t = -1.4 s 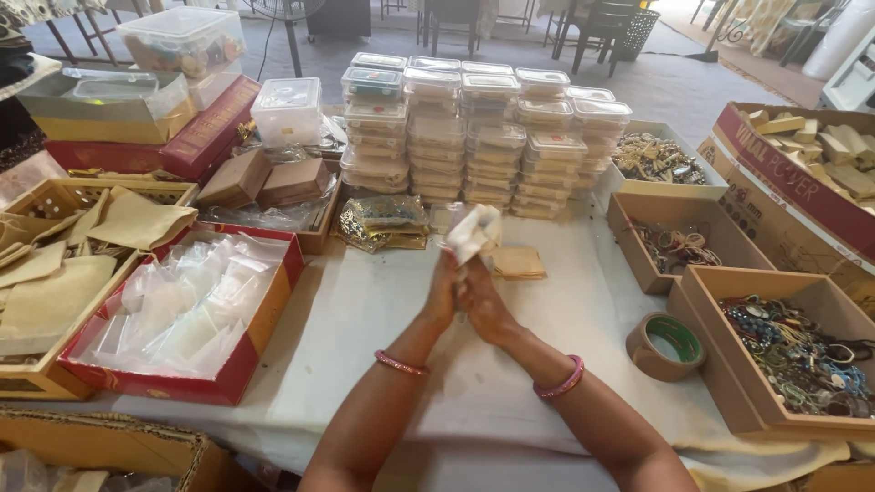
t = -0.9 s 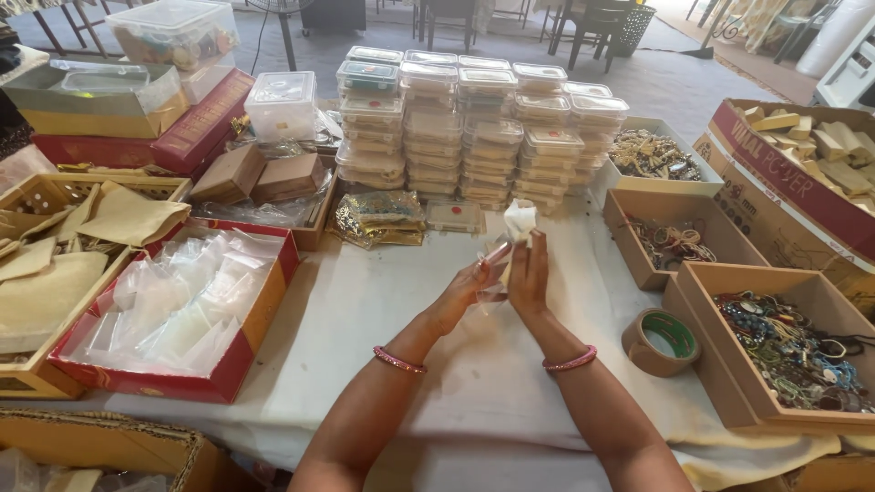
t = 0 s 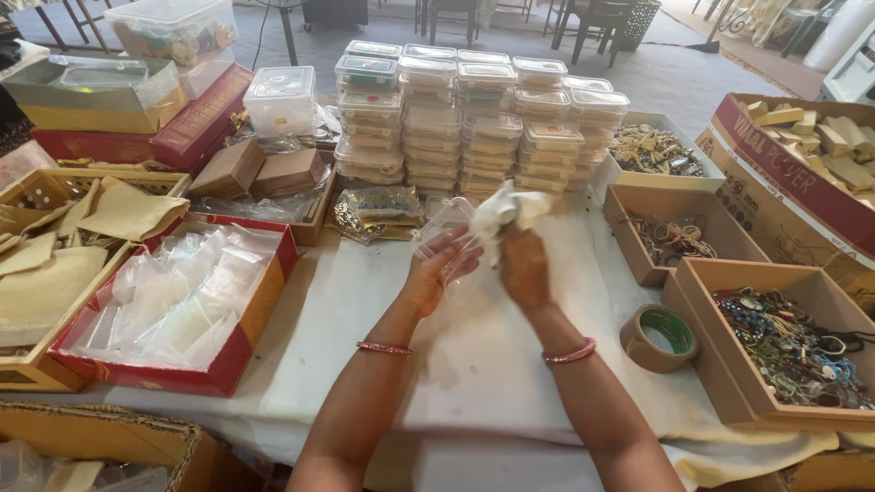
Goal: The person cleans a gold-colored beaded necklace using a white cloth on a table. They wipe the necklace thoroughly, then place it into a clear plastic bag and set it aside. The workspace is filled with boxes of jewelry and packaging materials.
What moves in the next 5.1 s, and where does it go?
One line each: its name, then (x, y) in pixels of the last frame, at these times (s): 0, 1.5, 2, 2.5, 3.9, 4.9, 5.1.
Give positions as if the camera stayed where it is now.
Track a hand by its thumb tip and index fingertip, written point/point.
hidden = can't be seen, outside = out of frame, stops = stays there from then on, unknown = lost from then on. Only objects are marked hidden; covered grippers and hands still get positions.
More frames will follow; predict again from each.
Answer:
white cloth: (509, 212) (607, 230) stops
small clear plastic box with hinged lid: (448, 239) (466, 262) (457, 267) (467, 269) (467, 271) (454, 271) (455, 271)
small tan packet: hidden (481, 245) (459, 277) (468, 281) (467, 276) hidden hidden
left hand: (455, 240)/(465, 230) (459, 285)/(441, 236) (457, 288)/(449, 246) (472, 297)/(456, 285) (460, 271)/(450, 261) (460, 275)/(448, 247) (459, 275)/(449, 249)
right hand: (511, 240)/(507, 234) (507, 240)/(505, 233) (474, 277)/(464, 268) (485, 287)/(484, 277) (497, 251)/(487, 261) (457, 288)/(461, 263) (450, 292)/(462, 272)

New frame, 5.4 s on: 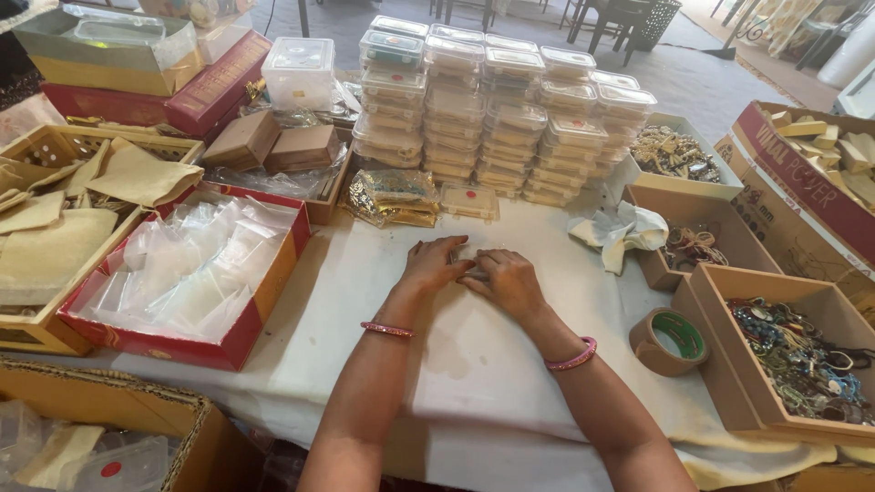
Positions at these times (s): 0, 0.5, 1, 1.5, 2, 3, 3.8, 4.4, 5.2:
small clear plastic box with hinged lid: (468, 261) (474, 262) (505, 201) (470, 85) (442, 75) (470, 72) stops
small tan packet: hidden hidden (505, 204) (471, 90) (442, 80) (470, 75) stops
gold-colored beaded necklace: hidden hidden hidden hidden hidden hidden (672, 138) (507, 247) (488, 270)
left hand: (472, 264)/(463, 237) (471, 263)/(465, 236) (454, 247)/(452, 236) (459, 251)/(452, 243) (458, 251)/(451, 243) (442, 248)/(438, 233) (456, 245)/(454, 231) (447, 229)/(446, 223) (438, 226)/(444, 219)
right hand: (464, 281)/(478, 263) (468, 285)/(482, 264) (516, 215)/(518, 206) (473, 100)/(481, 93) (444, 94)/(452, 75) (638, 157)/(655, 155) (675, 112)/(671, 120) (509, 212)/(510, 194) (522, 248)/(530, 239)

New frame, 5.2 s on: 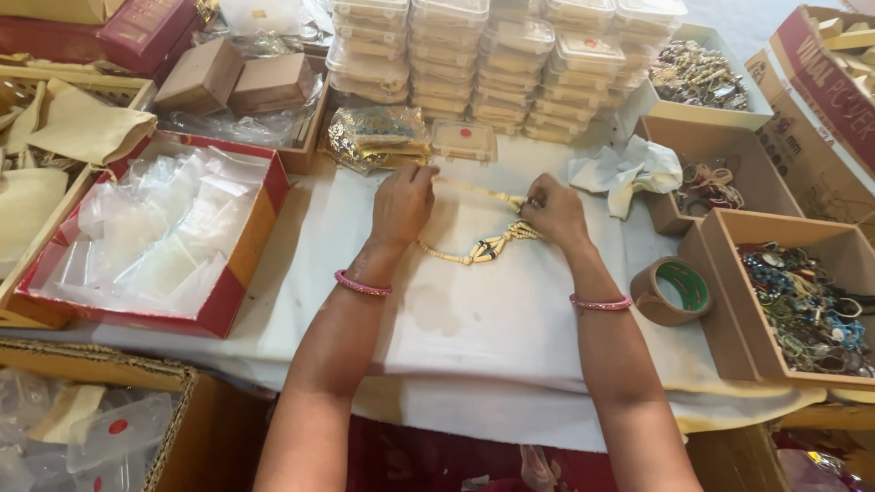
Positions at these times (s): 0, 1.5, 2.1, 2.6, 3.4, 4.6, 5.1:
white cloth: (626, 171) (626, 171) (657, 174) (613, 164) (493, 198) (583, 191) (528, 206)
gold-colored beaded necklace: (485, 235) (488, 214) (502, 216) (498, 207) (467, 210) (499, 214) (484, 218)
left hand: (428, 189)/(435, 179) (436, 178)/(442, 166) (404, 195)/(416, 192) (408, 207)/(407, 199) (418, 210)/(410, 202) (428, 215)/(433, 217) (446, 230)/(461, 224)
right hand: (523, 208)/(532, 197) (516, 235)/(523, 223) (582, 185)/(603, 174) (562, 186)/(564, 174) (492, 222)/(498, 207) (596, 198)/(589, 189) (544, 219)/(538, 207)

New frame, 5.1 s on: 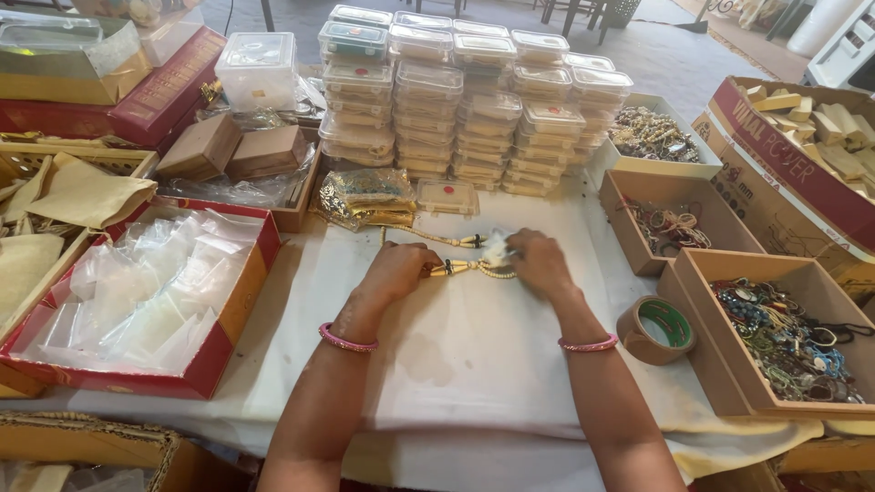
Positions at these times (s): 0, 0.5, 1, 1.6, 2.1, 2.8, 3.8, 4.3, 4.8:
white cloth: (498, 247) (454, 245) (482, 227) (528, 238) (488, 245) (475, 249) (476, 270) (478, 224) (498, 221)
gold-colored beaded necklace: (458, 260) (454, 273) (471, 276) (466, 262) (461, 273) (459, 279) (461, 280) (450, 265) (456, 257)
left hand: (423, 271)/(437, 265) (439, 283)/(436, 269) (434, 289)/(440, 276) (417, 279)/(415, 265) (429, 278)/(439, 271) (444, 282)/(439, 272) (448, 298)/(431, 285) (467, 301)/(463, 259) (458, 304)/(452, 294)
right hand: (513, 258)/(507, 247) (472, 262)/(460, 252) (514, 239)/(504, 227) (548, 246)/(544, 240) (493, 273)/(499, 266) (460, 279)/(454, 257) (505, 286)/(488, 286) (483, 254)/(483, 239) (498, 253)/(504, 242)

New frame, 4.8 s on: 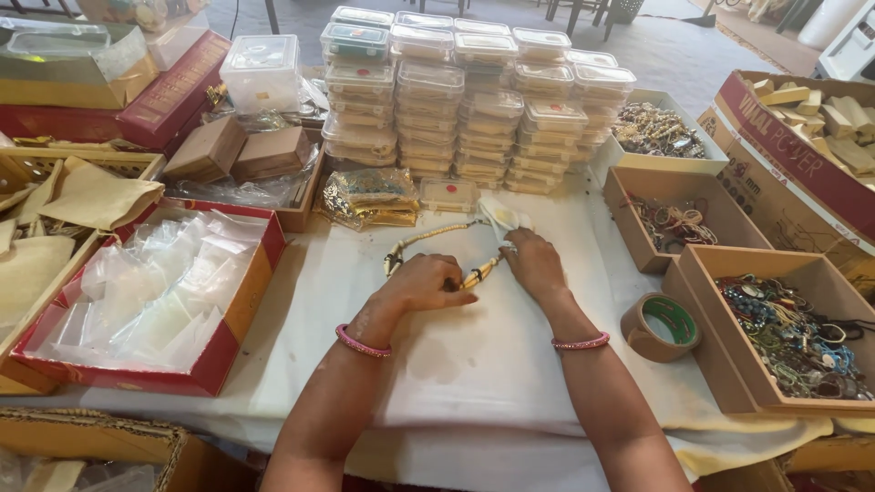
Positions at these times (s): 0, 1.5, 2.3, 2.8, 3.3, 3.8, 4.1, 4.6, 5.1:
white cloth: (500, 219) (450, 236) (464, 233) (447, 228) (526, 208) (516, 221) (466, 218) (501, 275) (465, 229)
gold-colored beaded necklace: (458, 254) (471, 285) (472, 279) (471, 278) (466, 272) (465, 273) (453, 273) (445, 285) (450, 288)
left hand: (459, 301)/(454, 291) (442, 278)/(443, 270) (449, 279)/(427, 261) (442, 272)/(421, 257) (423, 263)/(411, 244) (445, 263)/(435, 266) (430, 263)/(418, 251) (398, 254)/(394, 249) (425, 273)/(437, 265)
right hand: (500, 250)/(506, 240) (469, 264)/(462, 245) (500, 271)/(474, 258) (483, 263)/(462, 247) (536, 247)/(522, 230) (526, 254)/(518, 242) (489, 258)/(476, 242) (521, 272)/(514, 274) (492, 265)/(467, 249)

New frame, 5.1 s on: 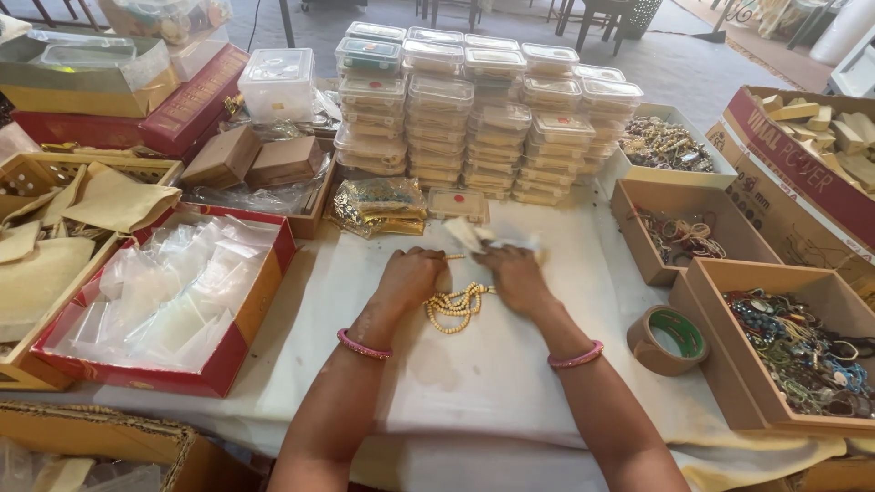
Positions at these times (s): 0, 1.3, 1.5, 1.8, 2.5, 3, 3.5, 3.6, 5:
white cloth: (473, 236) (476, 277) (527, 260) (460, 246) (480, 258) (509, 219) (536, 226) (548, 220) (516, 242)
gold-colored beaded necklace: (458, 294) (470, 282) (485, 280) (468, 286) (459, 286) (480, 277) (490, 267) (491, 265) (478, 261)
left hand: (433, 279)/(445, 272) (419, 264)/(415, 258) (418, 276)/(424, 256) (425, 271)/(424, 268) (404, 256)/(408, 255) (430, 272)/(414, 268) (427, 270)/(429, 264) (427, 268)/(426, 265) (396, 253)/(399, 256)
right hand: (500, 272)/(474, 256) (511, 282)/(495, 286) (545, 266)/(540, 273) (486, 281)/(465, 264) (480, 304)/(468, 284) (503, 260)/(501, 245) (537, 252)/(535, 239) (547, 248)/(539, 232) (541, 264)/(530, 258)

